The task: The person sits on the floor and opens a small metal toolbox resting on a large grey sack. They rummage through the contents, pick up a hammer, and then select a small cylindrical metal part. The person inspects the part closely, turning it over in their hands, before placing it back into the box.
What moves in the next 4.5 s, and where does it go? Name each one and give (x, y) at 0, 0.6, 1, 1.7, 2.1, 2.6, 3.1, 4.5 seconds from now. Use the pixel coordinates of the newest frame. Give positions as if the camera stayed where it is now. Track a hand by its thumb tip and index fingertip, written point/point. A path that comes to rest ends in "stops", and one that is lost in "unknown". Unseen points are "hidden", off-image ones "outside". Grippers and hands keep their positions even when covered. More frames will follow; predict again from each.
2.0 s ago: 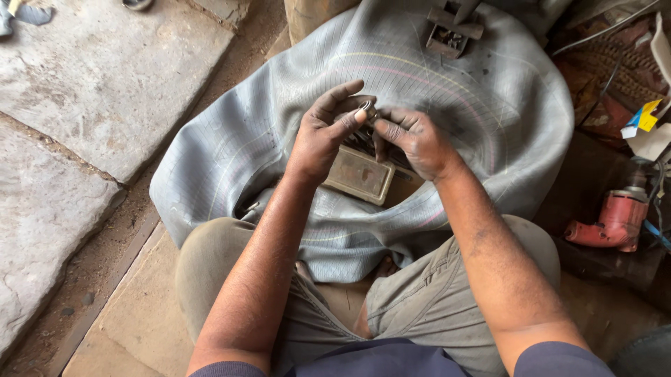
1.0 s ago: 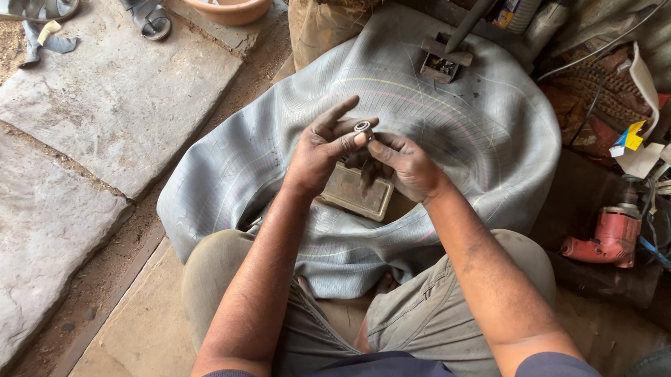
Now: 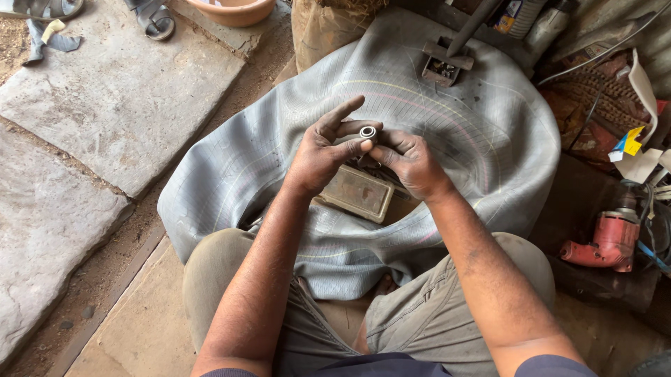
left hand: (367, 144)/(361, 99) (370, 145)/(362, 99) (372, 142)/(358, 102) (375, 153)/(368, 102) (366, 154)/(361, 131) (364, 130)/(364, 109) (354, 125)/(361, 110) (349, 126)/(357, 117)
right hand: (372, 148)/(362, 140) (370, 152)/(363, 142) (370, 144)/(382, 135) (381, 138)/(379, 140) (375, 148)/(375, 136) (377, 141)/(373, 131) (366, 146)/(369, 137) (353, 156)/(372, 141)

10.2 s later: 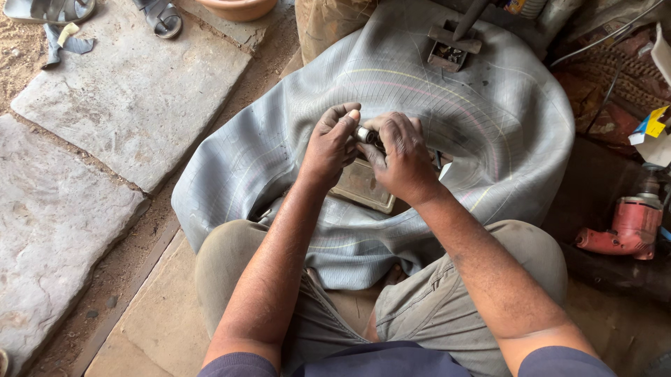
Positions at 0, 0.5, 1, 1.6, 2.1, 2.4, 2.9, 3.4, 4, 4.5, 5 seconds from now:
left hand: (352, 114)/(358, 106) (352, 114)/(359, 108) (354, 115)/(361, 109) (352, 114)/(368, 112) (348, 114)/(361, 104) (353, 120)/(375, 117) (373, 148)/(365, 108) (382, 145)/(379, 146) (392, 150)/(391, 146) (391, 149)/(392, 142) (377, 141)/(375, 143)
right hand: (358, 146)/(368, 127) (360, 146)/(366, 129) (359, 146)/(369, 131) (356, 147)/(365, 128) (355, 146)/(363, 127) (354, 148)/(364, 131) (363, 144)/(368, 128) (369, 146)/(362, 129) (374, 139)/(360, 128) (369, 140)/(358, 131) (361, 143)/(359, 129)

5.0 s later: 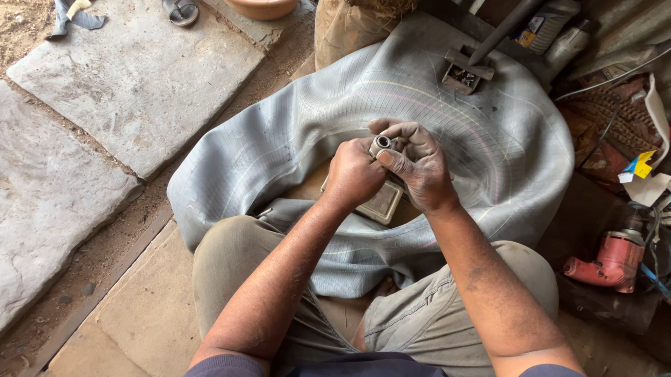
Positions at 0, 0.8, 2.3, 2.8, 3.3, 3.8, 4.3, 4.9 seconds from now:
small cylindrical metal part: (381, 146) (378, 143) (376, 144) (367, 142) (379, 133) (378, 140) (381, 146) (371, 144)
left hand: (393, 153)/(390, 155) (396, 156)/(391, 163) (390, 148)/(385, 153) (402, 136)/(397, 108) (369, 131)/(378, 87) (377, 141)/(409, 128) (381, 159)/(411, 150) (368, 153)/(396, 152)
right hand: (383, 152)/(381, 139) (391, 146)/(374, 134) (392, 155)/(371, 127) (385, 161)/(375, 152) (388, 150)/(373, 151) (386, 161)/(368, 162) (394, 167)/(373, 147) (384, 165)/(368, 159)

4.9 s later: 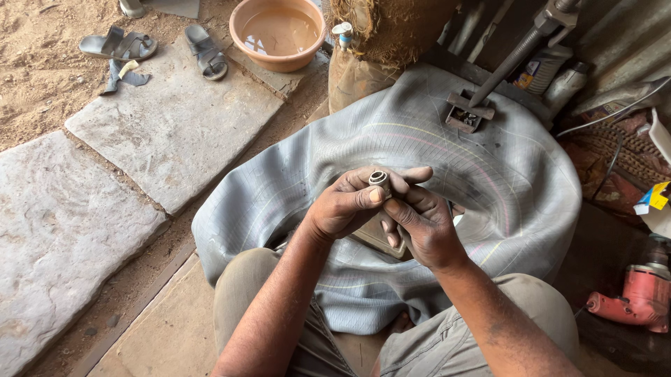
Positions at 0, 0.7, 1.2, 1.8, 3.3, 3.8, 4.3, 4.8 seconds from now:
small cylindrical metal part: (380, 182) (386, 187) (392, 190) (395, 185) (396, 180) (394, 179) (392, 179) (387, 179)
left hand: (377, 190)/(401, 189) (389, 206)/(405, 186) (402, 212)/(409, 173) (409, 203)/(412, 169) (402, 193)/(404, 168) (401, 195)/(406, 166) (398, 194)/(404, 168) (391, 193)/(402, 165)
right hand: (392, 201)/(377, 196) (391, 202)/(379, 179) (413, 187)/(385, 180) (413, 181)/(392, 185) (412, 178)/(391, 183) (412, 178)/(390, 181) (409, 177)/(386, 185) (403, 178)/(379, 184)

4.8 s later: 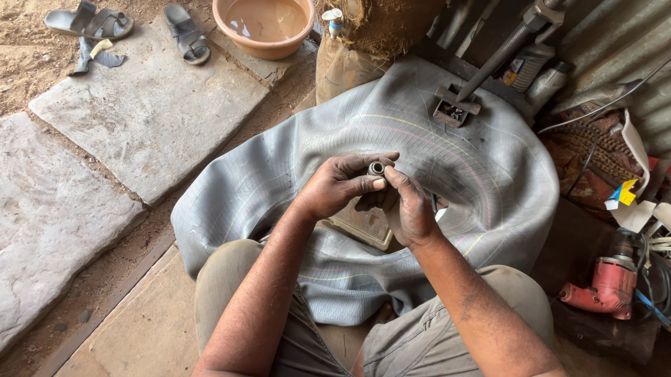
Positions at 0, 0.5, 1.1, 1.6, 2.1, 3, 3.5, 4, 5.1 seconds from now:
left hand: (381, 184)/(392, 156) (380, 179)/(393, 156) (377, 179)/(393, 158) (379, 183)/(392, 156) (379, 184)/(391, 157) (379, 182)/(378, 166) (384, 187)/(387, 161) (383, 186)/(384, 166) (379, 174)/(392, 161)

